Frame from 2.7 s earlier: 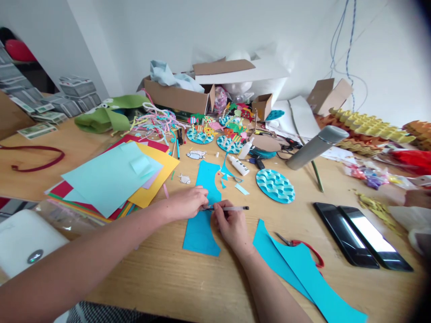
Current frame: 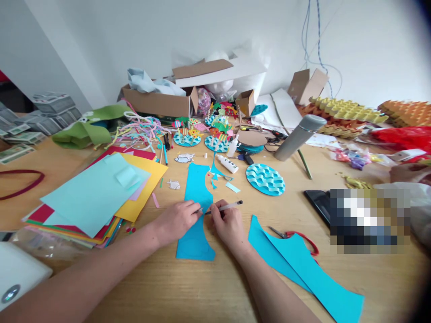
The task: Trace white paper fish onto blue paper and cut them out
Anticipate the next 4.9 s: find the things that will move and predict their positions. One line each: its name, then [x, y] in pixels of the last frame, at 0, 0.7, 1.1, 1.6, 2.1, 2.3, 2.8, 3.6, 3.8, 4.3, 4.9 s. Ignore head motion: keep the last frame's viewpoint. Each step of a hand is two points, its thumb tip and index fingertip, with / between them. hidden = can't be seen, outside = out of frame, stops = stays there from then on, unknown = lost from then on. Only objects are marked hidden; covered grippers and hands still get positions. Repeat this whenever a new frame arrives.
pen with black tip and end: [224, 207] [224, 208] [223, 208] [243, 212] [214, 213] [212, 215] [213, 213] [239, 204] [239, 203] [240, 202] [221, 155]
white paper fish with dark outline: hidden hidden hidden [194, 211] [192, 210] [192, 211] [192, 209] [214, 188] [215, 187] [215, 186] [195, 149]
left hand: [198, 217]/[200, 216] [198, 217]/[199, 219] [198, 217]/[198, 219] [189, 201]/[198, 205] [170, 198]/[172, 185] [170, 198]/[173, 185] [170, 199]/[175, 185] [169, 200]/[172, 184] [169, 199]/[172, 185] [152, 198]/[134, 180] [153, 199]/[131, 183]
right hand: [212, 204]/[213, 218] [211, 204]/[211, 216] [212, 204]/[213, 217] [231, 200]/[223, 196] [208, 210]/[202, 205] [206, 212]/[200, 206] [206, 211]/[201, 206] [226, 196]/[229, 191] [226, 196]/[229, 191] [227, 195]/[231, 190] [207, 155]/[210, 151]

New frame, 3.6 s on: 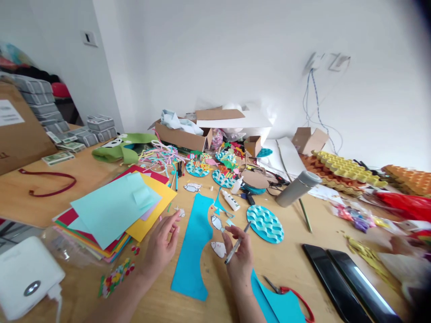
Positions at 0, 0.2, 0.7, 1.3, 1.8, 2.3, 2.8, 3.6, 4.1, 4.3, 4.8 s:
pen with black tip and end: [237, 244] [237, 244] [239, 243] [227, 195] [226, 222] [203, 218] [183, 207] [198, 218] [226, 239] [236, 244] [225, 245]
white paper fish with dark outline: [217, 223] [217, 223] [218, 222] [207, 185] [193, 186] stops
small white paper fish: [180, 213] [180, 213] [180, 213] [180, 213] [180, 213] [180, 213] [181, 214] [182, 216] [193, 247] [191, 255] [188, 257]
left hand: [177, 227]/[182, 213] [177, 226]/[182, 213] [165, 223]/[155, 205] [165, 224]/[152, 207] [165, 224]/[154, 207] [165, 222]/[157, 206] [166, 221]/[161, 205] [174, 221]/[170, 206] [189, 241]/[191, 236] [187, 249]/[188, 252] [184, 248]/[181, 257]
right hand: [226, 234]/[230, 229] [226, 234]/[230, 229] [227, 233]/[231, 229] [215, 192]/[218, 189] [216, 218]/[216, 213] [196, 218]/[195, 213] [183, 213]/[179, 207] [184, 214]/[194, 214] [212, 231]/[220, 235] [224, 233]/[230, 240] [214, 239]/[216, 241]

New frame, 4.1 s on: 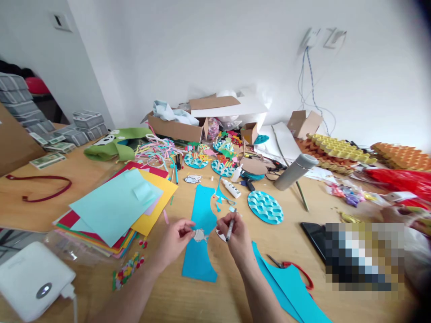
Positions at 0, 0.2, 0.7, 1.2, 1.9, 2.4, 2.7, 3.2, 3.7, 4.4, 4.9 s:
pen with black tip and end: [231, 225] [241, 229] [231, 231] [206, 248] [222, 238] [215, 244] [212, 245] [215, 242] [217, 242] [211, 252] [212, 251]
small white paper fish: [199, 236] [198, 243] [196, 246] [194, 245] [197, 245] stops
left hand: [196, 231]/[197, 226] [194, 238]/[195, 241] [191, 238]/[189, 246] [188, 232]/[195, 228] [188, 234]/[195, 229] [187, 236]/[195, 229] [187, 236]/[195, 229] [187, 235]/[194, 229] [187, 235]/[194, 228] [186, 234]/[195, 228] [188, 252]/[201, 252]
right hand: [217, 220]/[225, 222] [228, 220]/[235, 225] [219, 226]/[221, 228] [197, 250]/[197, 244] [212, 236]/[212, 234] [208, 241]/[205, 240] [203, 245]/[202, 242] [209, 241]/[206, 239] [212, 237]/[207, 240] [210, 244]/[201, 249] [212, 245]/[201, 249]

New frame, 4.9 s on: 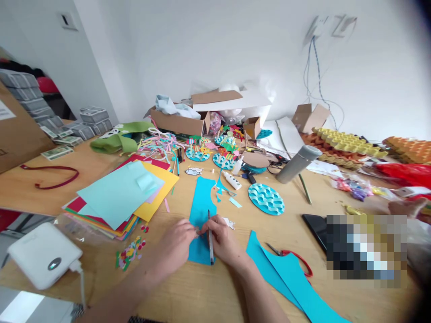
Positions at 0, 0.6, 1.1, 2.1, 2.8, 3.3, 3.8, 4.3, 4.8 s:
pen with black tip and end: [210, 237] [220, 229] [213, 236] [218, 231] [214, 211] [205, 212] stops
left hand: [187, 236]/[200, 238] [199, 247]/[205, 239] [202, 245]/[200, 248] [205, 256]/[204, 246] [205, 259]/[203, 250] [205, 262]/[202, 254] stops
right hand: [211, 232]/[199, 235] [213, 225]/[208, 226] [213, 230]/[207, 233] [212, 224]/[208, 227] [201, 207]/[201, 214] [193, 215]/[194, 221] [195, 212]/[196, 222] stops

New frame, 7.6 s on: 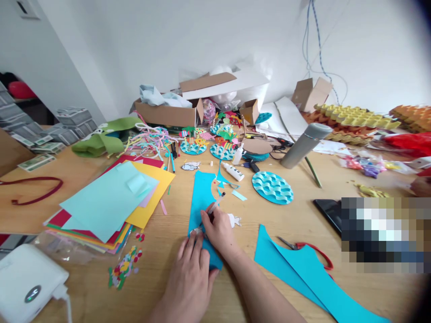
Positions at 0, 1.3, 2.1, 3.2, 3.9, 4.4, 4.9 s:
pen with black tip and end: [213, 208] [214, 209] [215, 208] [218, 211] [223, 217] stops
left hand: [210, 263]/[208, 256] [211, 263]/[209, 255] [210, 262]/[208, 256] [197, 249]/[203, 246] stops
right hand: [203, 210]/[206, 219] [204, 212]/[206, 221] [205, 212]/[208, 221] [206, 213]/[208, 221] [208, 216]/[210, 224] stops

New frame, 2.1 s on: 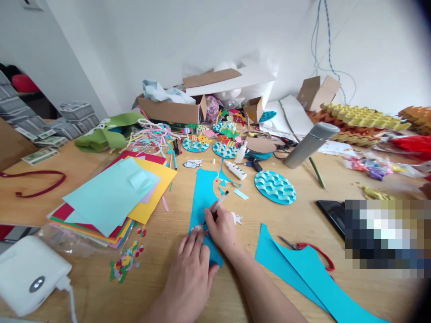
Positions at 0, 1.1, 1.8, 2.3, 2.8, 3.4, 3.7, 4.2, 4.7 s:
pen with black tip and end: [217, 206] [220, 209] [225, 215] stops
left hand: [211, 259]/[209, 253] [198, 245]/[204, 243] [197, 245]/[205, 238] [198, 246]/[205, 240] [198, 246]/[204, 241] [198, 245]/[205, 238] stops

